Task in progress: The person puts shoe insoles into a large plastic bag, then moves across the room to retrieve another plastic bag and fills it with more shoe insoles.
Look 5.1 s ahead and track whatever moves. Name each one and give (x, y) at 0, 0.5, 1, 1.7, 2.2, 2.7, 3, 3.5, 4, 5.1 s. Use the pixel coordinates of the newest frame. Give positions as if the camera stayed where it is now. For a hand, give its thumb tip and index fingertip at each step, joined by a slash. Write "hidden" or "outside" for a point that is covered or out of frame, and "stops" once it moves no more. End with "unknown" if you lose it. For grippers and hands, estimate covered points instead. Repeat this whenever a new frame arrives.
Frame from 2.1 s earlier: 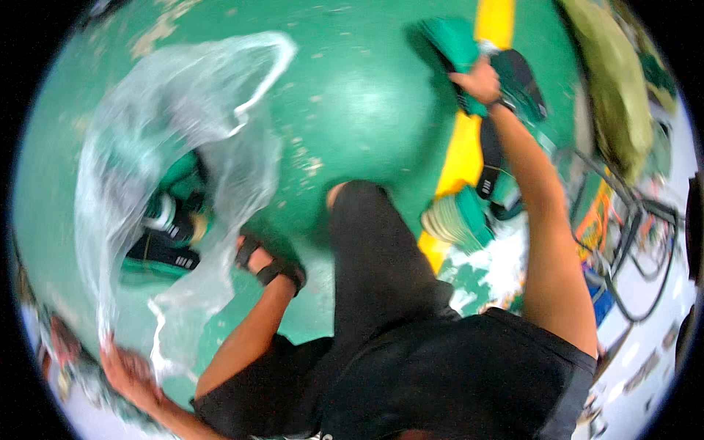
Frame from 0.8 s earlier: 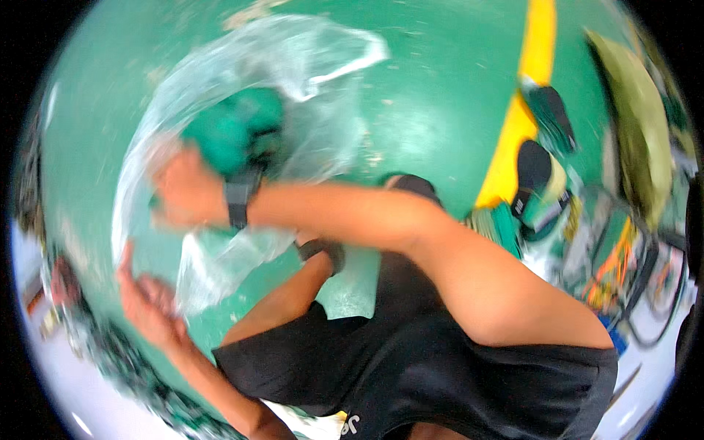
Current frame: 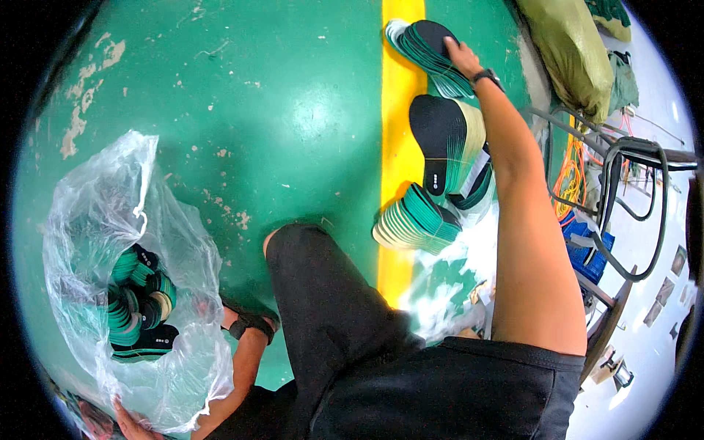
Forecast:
large clear plastic bag: (137, 286) (137, 293) (131, 350) (122, 325) (103, 337) (102, 308) (108, 315) (128, 349) (128, 320) (130, 342)
black and pale green insole bundle: (431, 55) (364, 64) (289, 143) (231, 242) (127, 287) (139, 369) (211, 401) (155, 387) (125, 348) (125, 348)
black, green and yellow insole bundle: (445, 141) (445, 141) (445, 141) (445, 141) (445, 141) (445, 141) (445, 141) (445, 141) (445, 141) (394, 117)
left hand: (122, 409)/(114, 397) (144, 434)/(139, 424) (122, 360)/(75, 338) unknown
right hand: (442, 41)/(450, 44) (379, 68)/(376, 50) (297, 155)/(321, 96) (273, 289)/(253, 189) (124, 297)/(122, 245) (169, 395)/(130, 337) (225, 419)/(176, 380) (125, 400)/(125, 387) (379, 166)/(393, 147) (393, 144)/(439, 117)

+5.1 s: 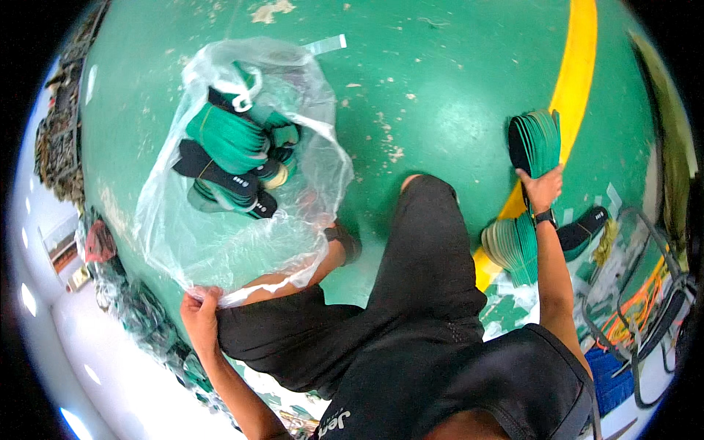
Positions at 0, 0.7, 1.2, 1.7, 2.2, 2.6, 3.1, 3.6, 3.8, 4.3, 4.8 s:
large clear plastic bag: (244, 170) (226, 215) (241, 186) (238, 176) (223, 212) (211, 224) (234, 189) (235, 175) (229, 183) (230, 195) (206, 218)
black, green and yellow insole bundle: (535, 148) (248, 241) (219, 229) stops
black, green and yellow insole bundle: (509, 247) (509, 247) (509, 247) (507, 233) (504, 182) (250, 217) (199, 203) stops
black and green insole bundle: (581, 233) (581, 233) (581, 233) (581, 233) (581, 233) (581, 233) (581, 233) (569, 228) (569, 222) (527, 204) (252, 240)
left hand: (211, 288)/(206, 293) (232, 323)/(221, 305) (163, 311)/(166, 296) (158, 281)/(159, 264) (174, 320)/(174, 304) (175, 321)/(177, 299) (163, 313)/(153, 299) (152, 311)/(137, 295) (150, 306)/(142, 288) (190, 318)/(177, 309) (221, 330)/(195, 310)
right hand: (525, 169)/(564, 167) (243, 261)/(244, 210) (412, 229)/(420, 206) (505, 260)/(540, 245) (494, 189)/(520, 177) (227, 243)/(235, 188) (320, 243)/(316, 217) (576, 234)/(577, 262) (576, 216)/(576, 233) (519, 210)/(544, 204) (306, 233)/(291, 175)

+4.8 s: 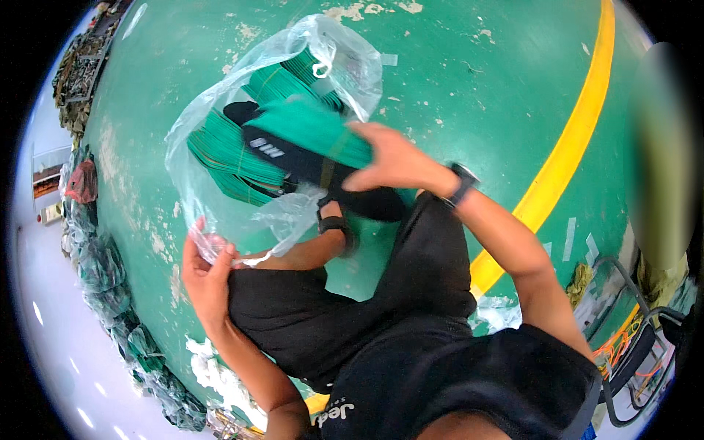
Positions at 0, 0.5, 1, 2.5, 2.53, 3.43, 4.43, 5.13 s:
large clear plastic bag: (269, 132) (251, 133) (232, 127) (61, 122) (64, 116) (136, 183) (100, 234) (96, 274)
black and green insole bundle: (319, 156) (227, 120) (215, 115) hidden hidden hidden hidden hidden
left hand: (229, 247)/(207, 220) (203, 243)/(179, 210) (199, 231)/(189, 195) (53, 180)/(67, 180) (52, 168)/(67, 168) (218, 420)/(222, 418) (144, 346)/(144, 344) (127, 363)/(128, 362)
right hand: (354, 180)/(356, 130) (245, 146)/(261, 106) (316, 65)/(315, 71) unknown

